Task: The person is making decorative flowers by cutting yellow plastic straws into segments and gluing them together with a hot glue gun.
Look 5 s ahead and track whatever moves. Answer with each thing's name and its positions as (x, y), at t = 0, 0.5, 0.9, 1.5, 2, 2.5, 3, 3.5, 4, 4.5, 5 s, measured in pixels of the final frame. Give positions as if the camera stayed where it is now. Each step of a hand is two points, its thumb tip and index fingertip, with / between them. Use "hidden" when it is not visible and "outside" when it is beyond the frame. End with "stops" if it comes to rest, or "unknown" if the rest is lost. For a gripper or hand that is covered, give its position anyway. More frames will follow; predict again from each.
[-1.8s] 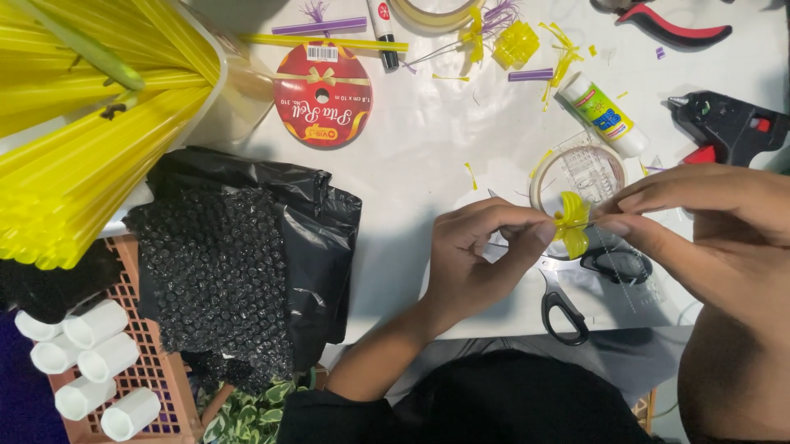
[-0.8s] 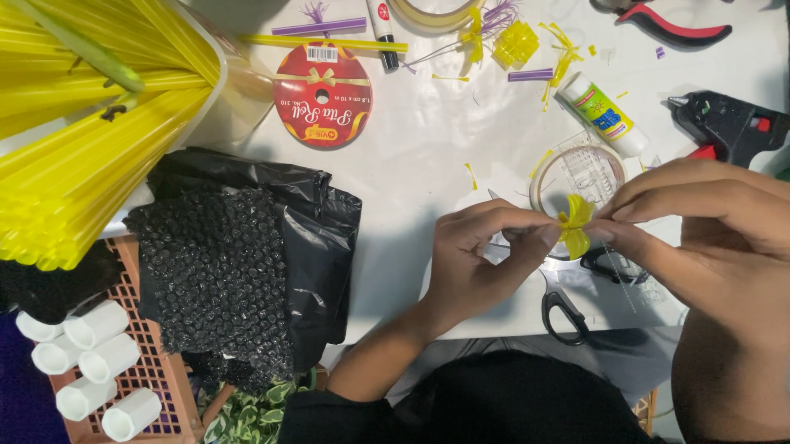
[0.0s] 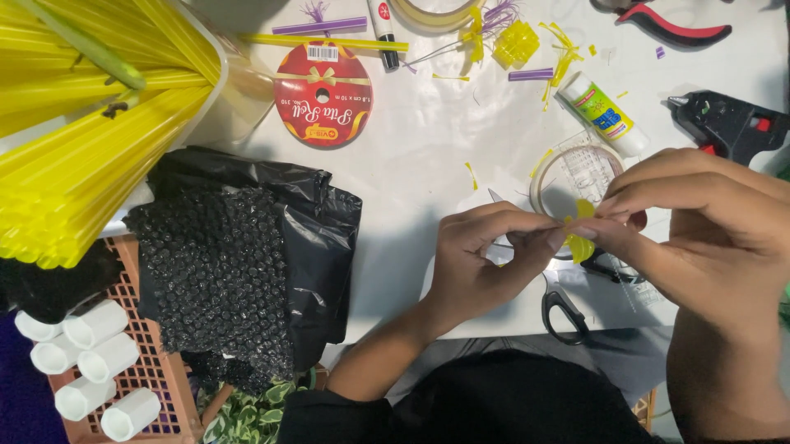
yellow four-petal straw flower: (581, 232) (583, 249) (584, 250) (585, 247) (586, 236) (570, 217) (567, 219) (570, 218) (571, 220) (572, 222) (536, 196)
thin metal wire: hidden hidden hidden hidden hidden hidden (656, 215) (656, 212) (659, 209) (662, 210) (740, 166)
left hand: (561, 237)/(558, 229) (564, 240)/(567, 227) (564, 243)/(559, 230) (566, 240)/(568, 230) (565, 239)/(569, 237) (544, 220)/(545, 224) (538, 220)/(540, 227) (535, 221)/(543, 224) (538, 226)/(545, 225) (538, 226)/(545, 227) (505, 205)/(513, 209)
right hand: (570, 227)/(608, 204) (551, 216)/(592, 206) (543, 216)/(568, 200) (547, 210)/(579, 201) (605, 193)/(639, 171) (761, 224)/(744, 216) (646, 213)/(672, 199) (638, 211)/(668, 200) (639, 208)/(664, 197) (647, 216)/(683, 195) (752, 168)/(782, 145)

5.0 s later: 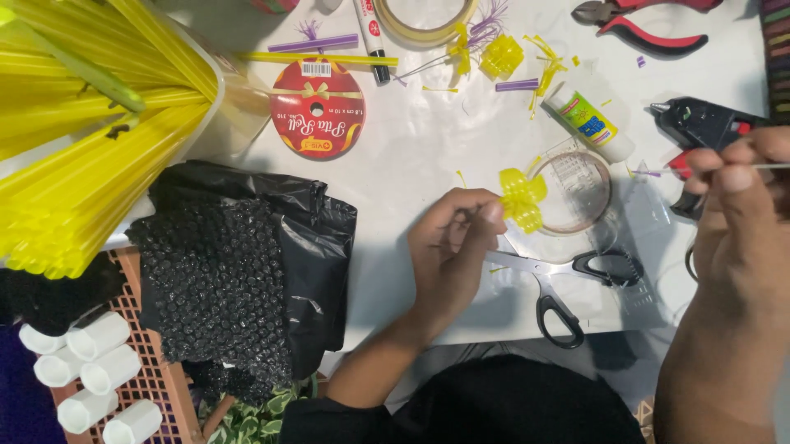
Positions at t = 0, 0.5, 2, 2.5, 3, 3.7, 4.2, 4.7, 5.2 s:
yellow four-petal straw flower: (522, 200) (439, 177) (489, 180) stops
thin metal wire: (722, 168) (746, 151) (628, 228) (613, 237) (634, 223) (669, 225) (667, 212) (639, 288) (607, 293)
left hand: (492, 210)/(501, 213) (421, 195)/(430, 193) (576, 263)/(561, 232) (574, 247)/(558, 242) (511, 216)/(520, 214) (425, 155)/(418, 165) (460, 160)/(430, 173) (611, 307)/(589, 290) (544, 299)/(546, 293)
right hand: (733, 169)/(761, 146) (746, 147)/(782, 133) (630, 228)/(647, 217) (610, 231)/(629, 221) (645, 223)/(667, 213) (668, 222)/(691, 219) (674, 211)/(694, 207) (636, 277)/(657, 272) (608, 283)/(625, 287)

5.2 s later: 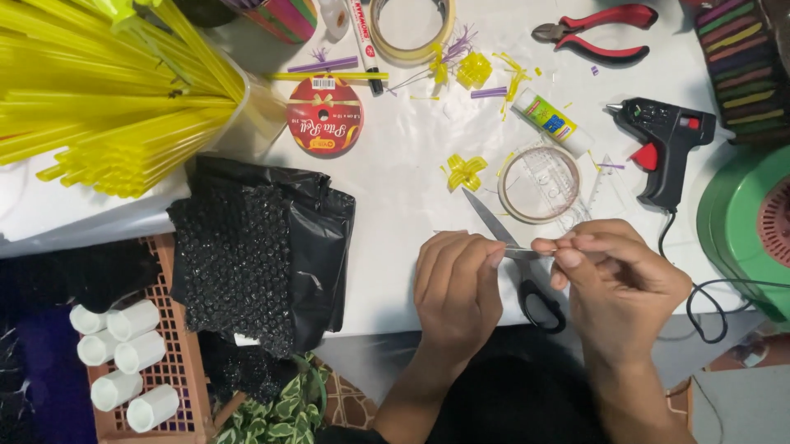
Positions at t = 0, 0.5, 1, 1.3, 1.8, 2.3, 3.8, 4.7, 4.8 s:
thin metal wire: (549, 250) (561, 260) (566, 269) (568, 270) (563, 269) (562, 267) (564, 261) stops
left hand: (491, 251)/(495, 249) (509, 286)/(496, 291) (562, 287)/(554, 289) (567, 287)/(565, 287) (558, 281)/(556, 288) (555, 281)/(556, 284) (554, 269)/(550, 276) stops
right hand: (557, 247)/(571, 250) (564, 266)/(577, 267) (567, 273)/(580, 266) (569, 277)/(579, 267) (561, 273)/(574, 267) (561, 273)/(576, 265) (560, 257)/(576, 253) stops

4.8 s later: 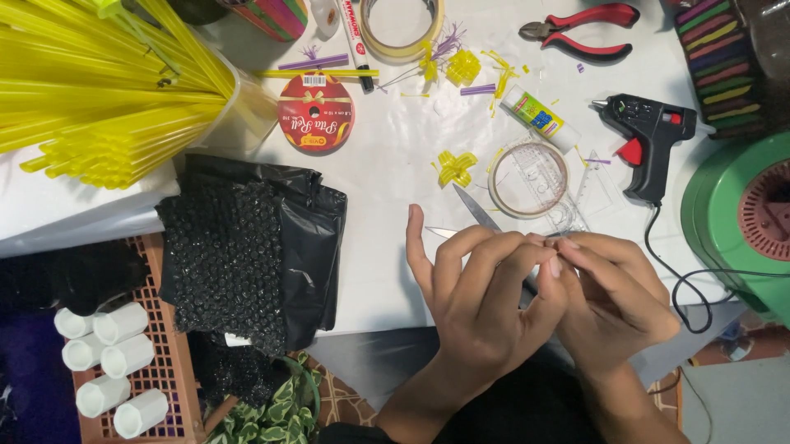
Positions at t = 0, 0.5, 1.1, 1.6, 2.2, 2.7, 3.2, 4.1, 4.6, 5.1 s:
thin metal wire: (553, 247) (556, 245) (557, 244) (552, 241) (555, 241) (552, 241) (549, 240) (539, 246) (526, 246) (531, 253)
left hand: (545, 252)/(540, 266) (546, 251)/(543, 262) (549, 249)/(543, 260) (543, 250)/(536, 256) (546, 244)/(540, 256) (544, 249)/(527, 258) (537, 239)/(537, 244) (532, 242)/(524, 240) (512, 235)/(511, 234) (526, 238)/(527, 247)
right hand: (552, 245)/(566, 241) (554, 246)/(570, 239) (551, 247)/(566, 241) (544, 245)/(563, 239) (551, 243)/(564, 240) (547, 244)/(560, 238) (548, 238)/(562, 232) (538, 254)/(547, 235) (528, 253)/(537, 235) (526, 264)/(533, 247)

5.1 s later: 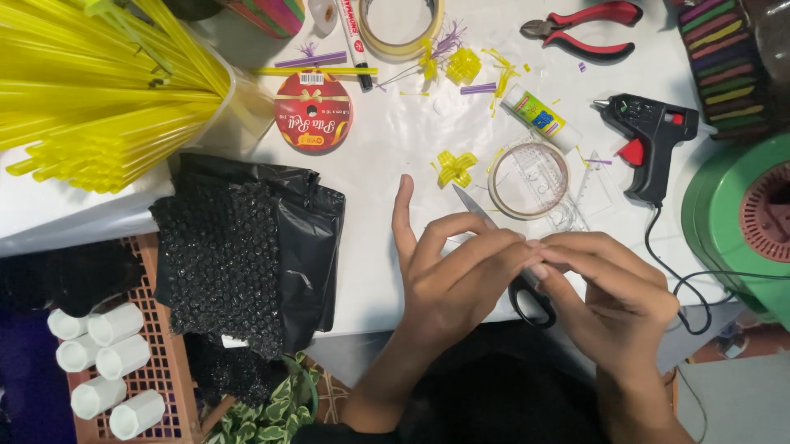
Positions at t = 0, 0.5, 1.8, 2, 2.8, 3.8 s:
thin metal wire: (535, 257) (555, 311) (560, 312) (559, 312) (540, 249) (541, 249)
left hand: (531, 241)/(531, 251) (487, 238)/(478, 243) (552, 304)/(551, 298) (555, 304)/(554, 298) (426, 194)/(409, 181) (463, 167)/(467, 157)
right hand: (529, 266)/(537, 250) (560, 307)/(562, 286) (560, 323)/(560, 302) (561, 322)/(563, 305) (559, 241)/(560, 226) (555, 242)/(555, 231)

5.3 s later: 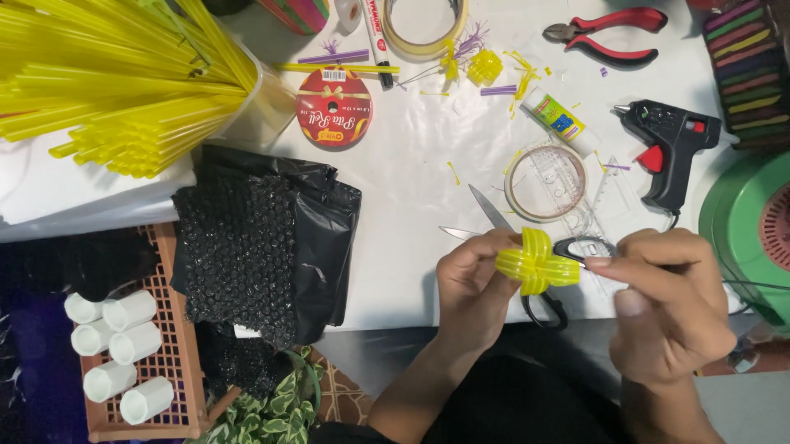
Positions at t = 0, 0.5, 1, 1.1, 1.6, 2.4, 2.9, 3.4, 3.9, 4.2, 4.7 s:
yellow four-petal straw flower: (537, 263) (547, 277) (554, 285) (554, 285) (558, 290) (549, 289) (554, 290) (558, 289) (552, 284) (508, 240) (466, 192)
thin metal wire: (599, 261) (591, 266) (630, 265) (635, 267) hidden hidden hidden (597, 281) (608, 279) (645, 262) (648, 245)
left hand: (519, 268)/(516, 250) (535, 283)/(532, 267) (533, 282)/(533, 271) (534, 282)/(532, 273) (533, 276)/(538, 273) (524, 282)/(526, 273) (530, 285)/(531, 274) (536, 283)/(535, 274) (529, 278)/(528, 267) (485, 241)/(487, 233) (451, 196)/(461, 189)
right hand: (627, 284)/(602, 258) (582, 291)/(584, 270) (628, 304)/(624, 266) (622, 315)/(616, 273) (589, 286)/(580, 252) (649, 242)/(610, 225) (763, 305)/(676, 267) (689, 320)/(649, 307) (726, 290)/(660, 283) (725, 253)/(726, 244) (675, 230)/(680, 231)

